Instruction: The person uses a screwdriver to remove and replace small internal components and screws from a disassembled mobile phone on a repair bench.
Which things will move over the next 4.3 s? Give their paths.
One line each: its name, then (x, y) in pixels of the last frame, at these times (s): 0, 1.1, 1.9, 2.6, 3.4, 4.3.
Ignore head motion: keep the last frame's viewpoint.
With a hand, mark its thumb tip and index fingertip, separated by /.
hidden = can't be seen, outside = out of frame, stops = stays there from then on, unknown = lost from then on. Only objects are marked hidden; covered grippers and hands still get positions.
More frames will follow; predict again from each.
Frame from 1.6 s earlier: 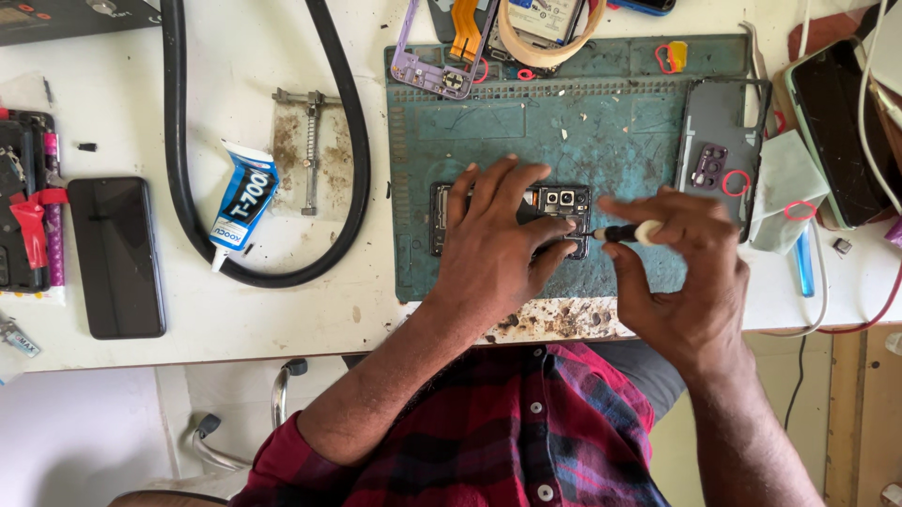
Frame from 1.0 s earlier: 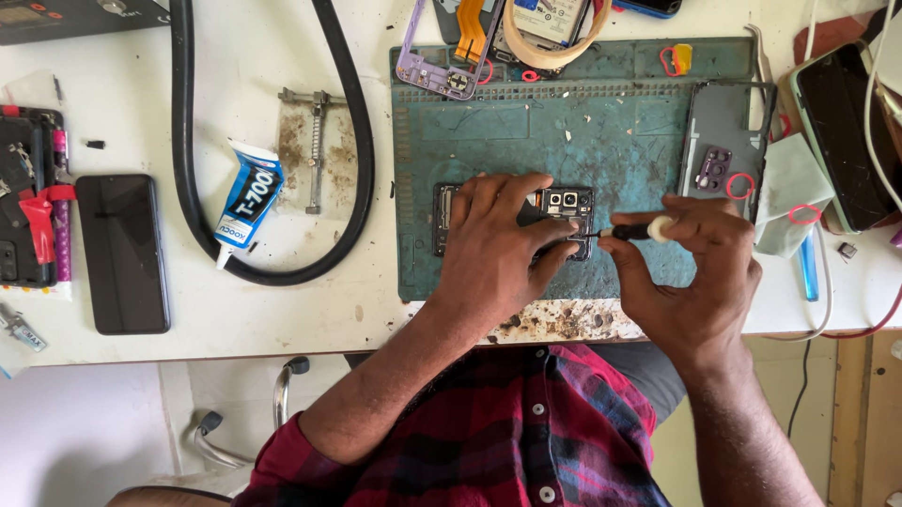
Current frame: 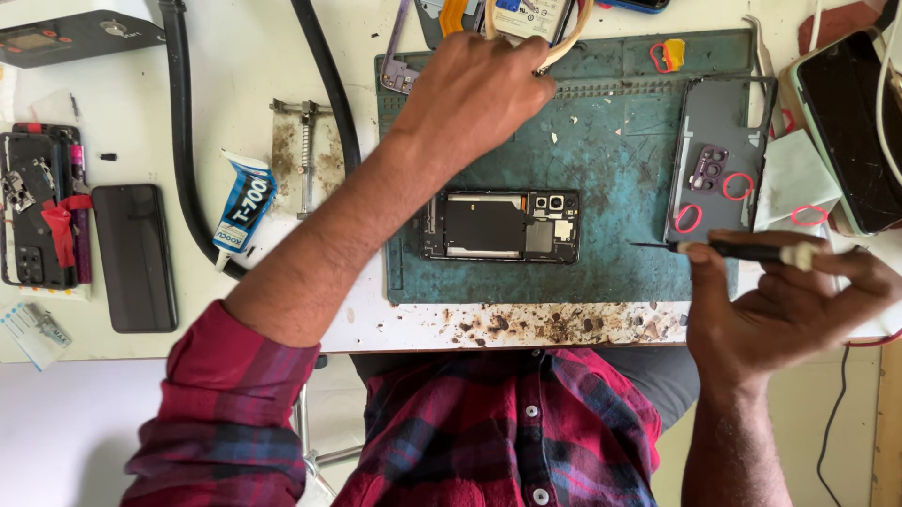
black and cream precision screwdriver: (740, 251) (709, 264) (638, 178) (552, 197) (550, 175) (552, 172)
left hand: (508, 85)/(525, 85) (552, 211)/(566, 228) (543, 215)/(547, 200) (523, 228)/(523, 195) (525, 236)/(522, 216) (518, 233)/(518, 206)
right hand: (703, 249)/(844, 258) (675, 252)/(757, 238) (611, 182)/(706, 177) (535, 196)/(578, 193) (537, 180)/(585, 154) (540, 190)/(588, 164)

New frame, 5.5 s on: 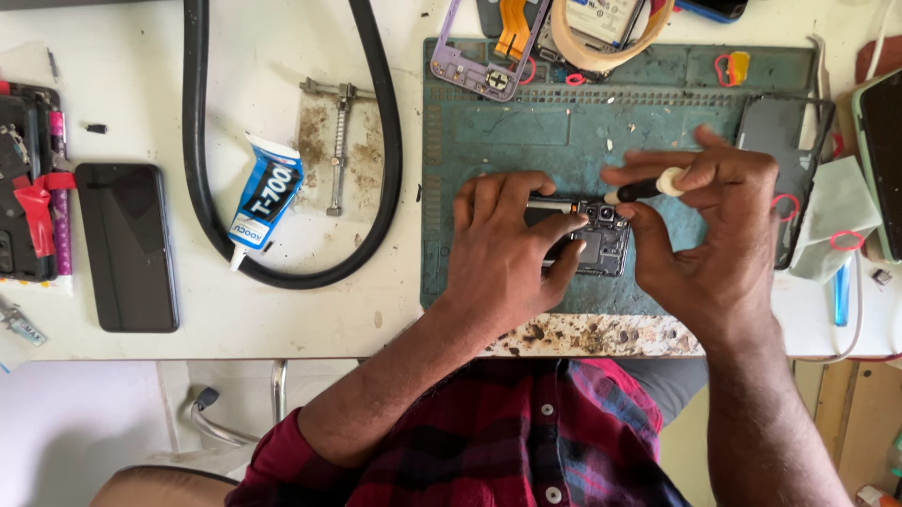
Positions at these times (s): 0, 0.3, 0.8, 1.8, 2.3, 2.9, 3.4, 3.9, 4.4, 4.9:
black and cream precision screwdriver: (643, 189) (641, 194) (637, 204) (632, 195) (644, 197) (895, 238) (755, 176) (738, 129) (655, 267) (729, 233)
left hand: (572, 248)/(578, 219) (571, 250)/(577, 215) (571, 252)/(568, 187) (569, 252)/(567, 191) (469, 72)/(446, 20) (488, 86)/(488, 31) (532, 297)/(568, 205) (535, 278)/(553, 189) (600, 258)/(605, 240) (569, 264)/(579, 264)
right hand: (616, 195)/(692, 176) (609, 199)/(686, 181) (608, 206)/(682, 200) (611, 200)/(681, 183) (609, 205)/(696, 190) (830, 212)/(857, 190) (730, 161)/(743, 142) (740, 141)/(748, 119) (621, 245)/(623, 234) (710, 263)/(803, 187)

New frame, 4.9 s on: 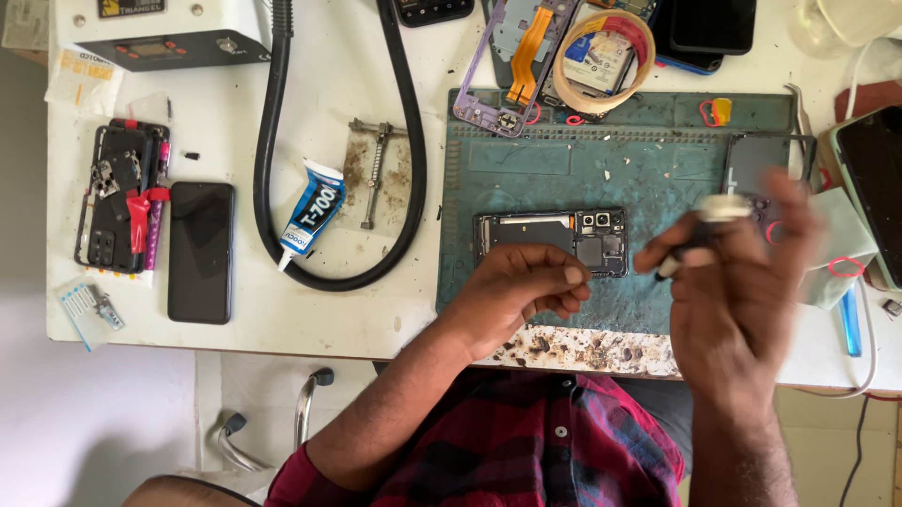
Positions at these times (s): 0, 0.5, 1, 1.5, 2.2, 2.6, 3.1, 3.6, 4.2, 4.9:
black and cream precision screwdriver: (698, 235) (694, 261) (707, 271) (688, 276) (733, 285) (709, 278) (702, 279) (691, 257) (668, 236) (630, 231)
left hand: (570, 274)/(581, 277) (566, 274)/(577, 280) (568, 280)/(579, 287) (568, 283)/(578, 290) (589, 289)/(599, 283) (586, 290)/(594, 283) (584, 293)/(591, 283) (578, 267)/(582, 260) (579, 261)/(583, 246) (575, 262)/(578, 237)
right hand: (683, 261)/(755, 196) (679, 258)/(770, 256) (685, 266)/(771, 273) (668, 271)/(755, 276) (698, 271)/(832, 290) (673, 273)/(797, 284) (657, 279)/(783, 287) (650, 254)/(771, 252) (630, 247)/(722, 236) (606, 238)/(666, 234)

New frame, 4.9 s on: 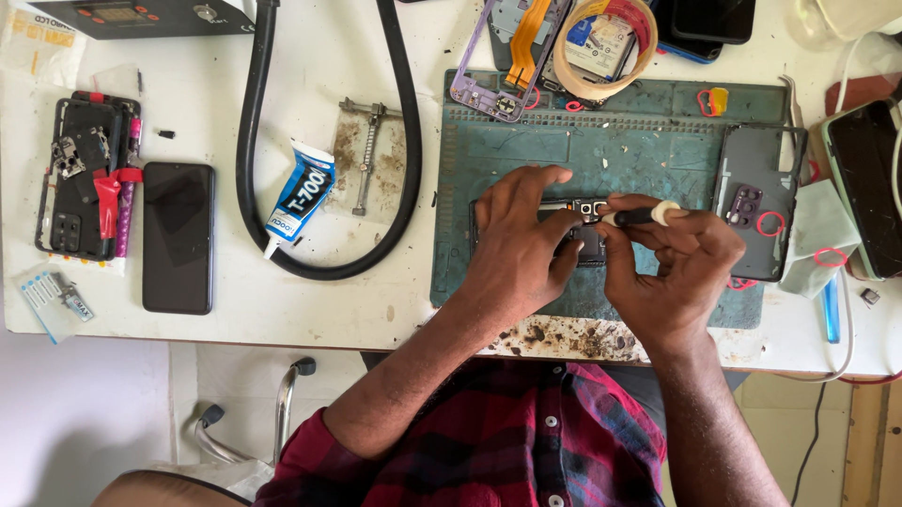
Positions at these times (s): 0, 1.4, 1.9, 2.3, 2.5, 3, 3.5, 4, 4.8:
black and cream precision screwdriver: (634, 217) (629, 224) (689, 226) (729, 231) (728, 232) (751, 230) (748, 236) (717, 238) (719, 249)
left hand: (573, 249)/(577, 223) (572, 248)/(569, 214) (567, 232)/(566, 227) (576, 219)/(562, 216) (579, 217)/(570, 211) (570, 249)/(562, 238) (578, 251)/(556, 238) (582, 250)/(563, 240) (594, 243)/(573, 239)
right hand: (607, 224)/(673, 220) (605, 228)/(664, 229) (656, 225)/(737, 236) (691, 231)/(784, 243) (691, 235)/(781, 247) (707, 237)/(819, 239) (684, 238)/(824, 240) (659, 243)/(787, 243) (656, 237)/(788, 258)

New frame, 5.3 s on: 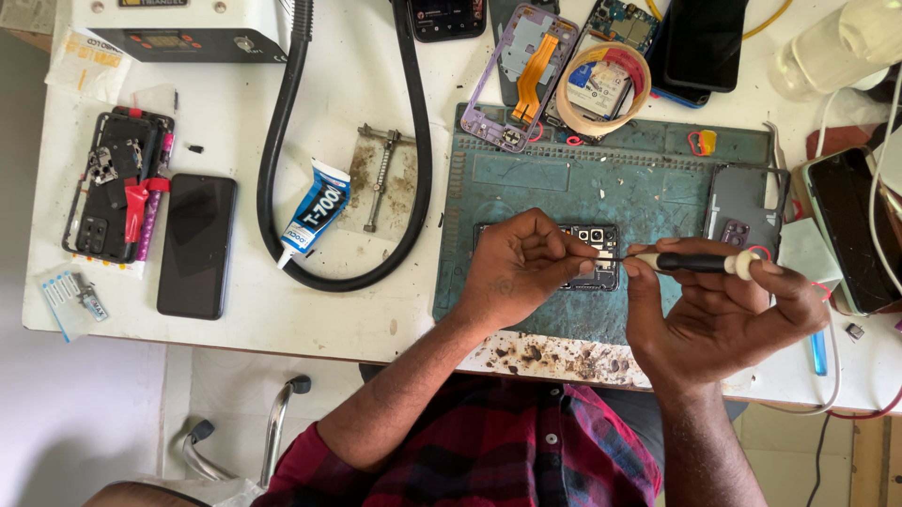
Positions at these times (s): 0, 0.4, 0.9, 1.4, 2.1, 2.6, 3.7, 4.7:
black and cream precision screwdriver: (685, 262) (688, 263) (694, 261) (675, 261) (648, 234) (604, 249) (614, 236) (615, 257)
left hand: (582, 264)/(562, 255) (584, 265)/(561, 256) (587, 266)/(565, 258) (581, 263)/(557, 260) (566, 258)/(560, 260) (556, 263)/(561, 242) (551, 263)/(554, 243) (567, 267)/(603, 223)
right hand: (638, 258)/(744, 272) (640, 261)/(750, 274) (645, 261)/(758, 265) (626, 257)/(741, 256) (620, 244)/(695, 232) (590, 254)/(636, 251) (587, 246)/(647, 232) (590, 256)/(645, 243)

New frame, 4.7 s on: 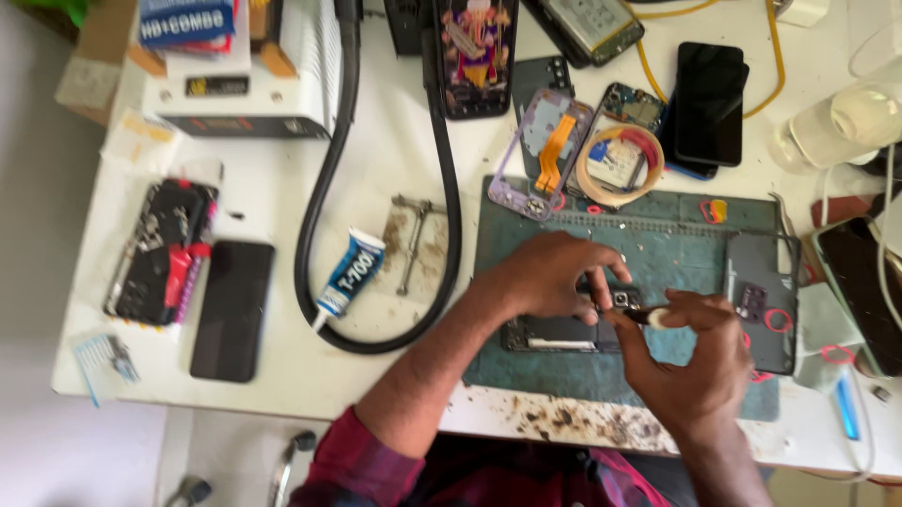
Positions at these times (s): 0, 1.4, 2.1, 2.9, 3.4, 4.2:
black and cream precision screwdriver: (640, 315) (641, 300) (639, 297) (629, 298) (637, 299) (624, 304)
left hand: (589, 322)/(623, 279) (589, 296)/(613, 268) (596, 293)/(612, 264) (595, 301)/(610, 263) stops
right hand: (614, 313)/(670, 304) (633, 302)/(681, 298) (616, 297)/(672, 295) (613, 303)/(659, 294) (621, 303)/(677, 290) (614, 309)/(653, 297)

